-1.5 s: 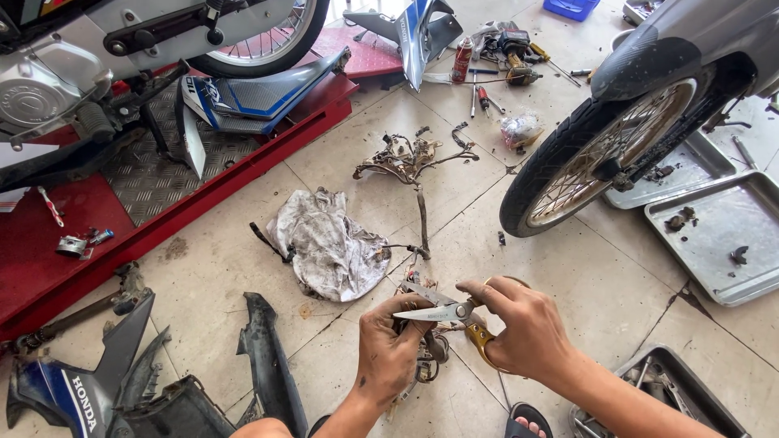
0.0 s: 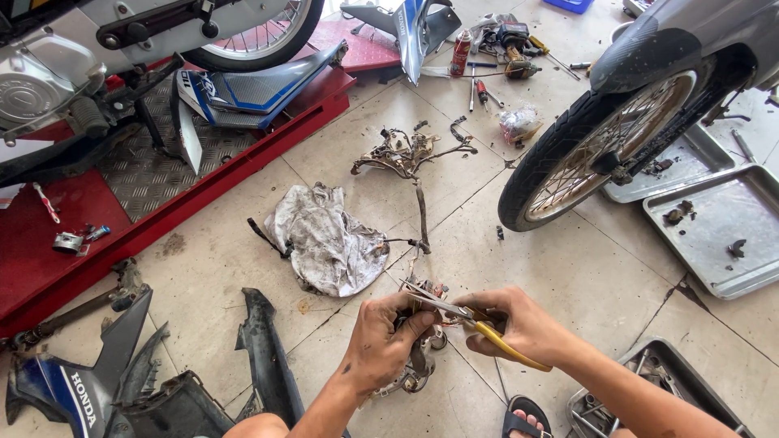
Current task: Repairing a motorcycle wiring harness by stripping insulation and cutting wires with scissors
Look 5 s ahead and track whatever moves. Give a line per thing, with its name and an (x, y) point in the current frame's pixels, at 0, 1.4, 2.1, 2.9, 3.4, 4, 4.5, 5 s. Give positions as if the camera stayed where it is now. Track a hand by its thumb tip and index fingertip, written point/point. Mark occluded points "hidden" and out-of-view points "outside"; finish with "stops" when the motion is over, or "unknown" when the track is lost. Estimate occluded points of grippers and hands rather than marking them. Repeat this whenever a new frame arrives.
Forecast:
yellow-handled scissors: (469, 318) (464, 310) (485, 295) (457, 304) (456, 305) (454, 305) (455, 302) (482, 262)
motorcycle wiring harness: (420, 298) (418, 299) (417, 300) (414, 291) (409, 298) (406, 297) (407, 293) (408, 280)
left hand: (436, 321)/(439, 315) (434, 316)/(437, 315) (428, 316)/(436, 313) (428, 306)/(426, 294) (437, 305)/(433, 305) (443, 298)/(434, 292) (443, 290)/(429, 289) (415, 298)/(421, 262)
right hand: (466, 351)/(449, 320) (470, 324)/(455, 296) (469, 322)/(465, 288) (475, 317)/(455, 283) (450, 324)/(443, 302) (449, 338)/(435, 307) (447, 338)/(438, 306) (469, 269)/(455, 268)

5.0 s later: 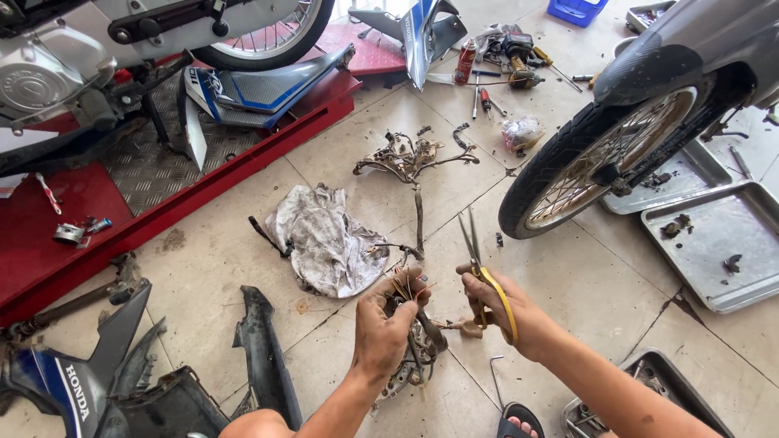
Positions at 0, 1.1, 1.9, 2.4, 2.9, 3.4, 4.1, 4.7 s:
yellow-handled scissors: (480, 270) (451, 310) (460, 288) (471, 294) (481, 299) (485, 296) (493, 304) (488, 298)
motorcycle wiring harness: (407, 287) (434, 284) (445, 273) (436, 267) (444, 271) (446, 270) (436, 273) (425, 283)
left hand: (413, 305)/(419, 269) (420, 285)/(418, 275) (424, 288)/(425, 283) (409, 260)/(399, 232) (433, 276)/(441, 263) (446, 276)/(447, 260) (453, 284)/(452, 276) (450, 289)/(452, 286)
right hand: (467, 277)/(453, 276) (418, 341)/(422, 306) (424, 309)/(431, 277) (436, 315)/(446, 291) (449, 321)/(453, 298) (449, 319)/(453, 287) (475, 312)/(487, 269) (486, 299)/(486, 261)

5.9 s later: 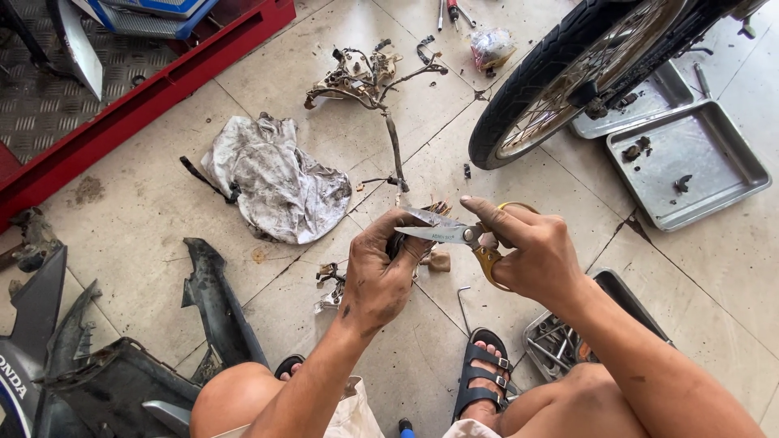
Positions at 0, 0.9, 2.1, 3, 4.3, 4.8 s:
yellow-handled scissors: (471, 236) (465, 237) (463, 239) (470, 246) (450, 237) (446, 235)
motorcycle wiring harness: (411, 221) (415, 219) (413, 222) (410, 230) (400, 213) (394, 219)
left hand: (430, 229)/(434, 227) (429, 232)/(431, 228) (429, 233)/(430, 229) (427, 234)/(436, 233) (414, 223)/(410, 217) (416, 222)/(410, 224)
right hand: (491, 230)/(460, 199) (475, 236)/(455, 200) (475, 238)/(457, 207) (462, 264)/(447, 235) (439, 256)/(448, 224) (440, 250)/(443, 225)

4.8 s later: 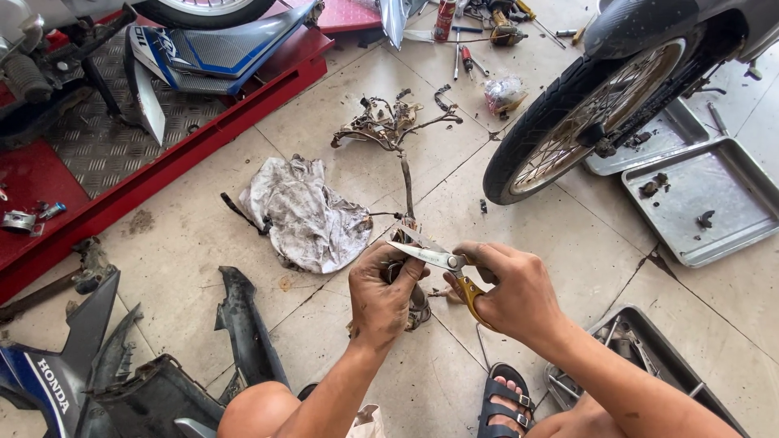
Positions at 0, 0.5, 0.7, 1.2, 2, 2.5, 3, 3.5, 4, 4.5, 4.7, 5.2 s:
yellow-handled scissors: (454, 263) (462, 263) (461, 263) (453, 264) (460, 281) (455, 282) (453, 282) (453, 288) (450, 293) (455, 271) (457, 269) (452, 280)
motorcycle wiring harness: (405, 247) (414, 246) (415, 246) (409, 244) (415, 269) (414, 268) (412, 267) (414, 277) (412, 275) (415, 270) (412, 273) (411, 283)
left hand: (425, 250)/(420, 252) (430, 248)/(436, 267) (427, 253)/(431, 260) (422, 258)/(424, 262) (422, 272)/(434, 287) (419, 277)/(422, 293) (416, 277)/(425, 287) (467, 319)/(422, 287) (449, 295)/(415, 285) (452, 276)/(418, 294) (459, 288)/(419, 291) (457, 307)/(428, 295)
right hand: (449, 276)/(451, 253) (468, 271)/(458, 253) (467, 276)/(456, 250) (459, 278)/(442, 252) (455, 299)/(443, 272) (448, 301)/(444, 275) (455, 302)/(441, 281) (438, 321)/(430, 292) (446, 325)/(425, 297) (443, 304)/(428, 275) (435, 296)/(440, 262) (447, 304)/(444, 280)

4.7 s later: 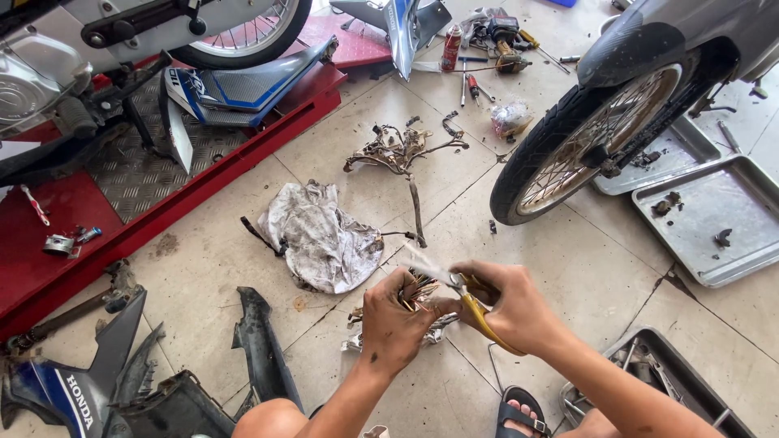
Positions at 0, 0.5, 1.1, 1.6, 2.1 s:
yellow-handled scissors: (460, 283) (456, 294) (455, 304) (459, 290) (459, 295)
left hand: (462, 302)/(424, 305) (461, 320)/(433, 309) (440, 288)/(419, 310) (457, 306)/(430, 299) (456, 312)/(429, 301)
right hand: (439, 310)/(444, 277) (452, 318)/(448, 295) (450, 335)/(434, 305) (445, 310)/(443, 287) (453, 315)/(453, 291)

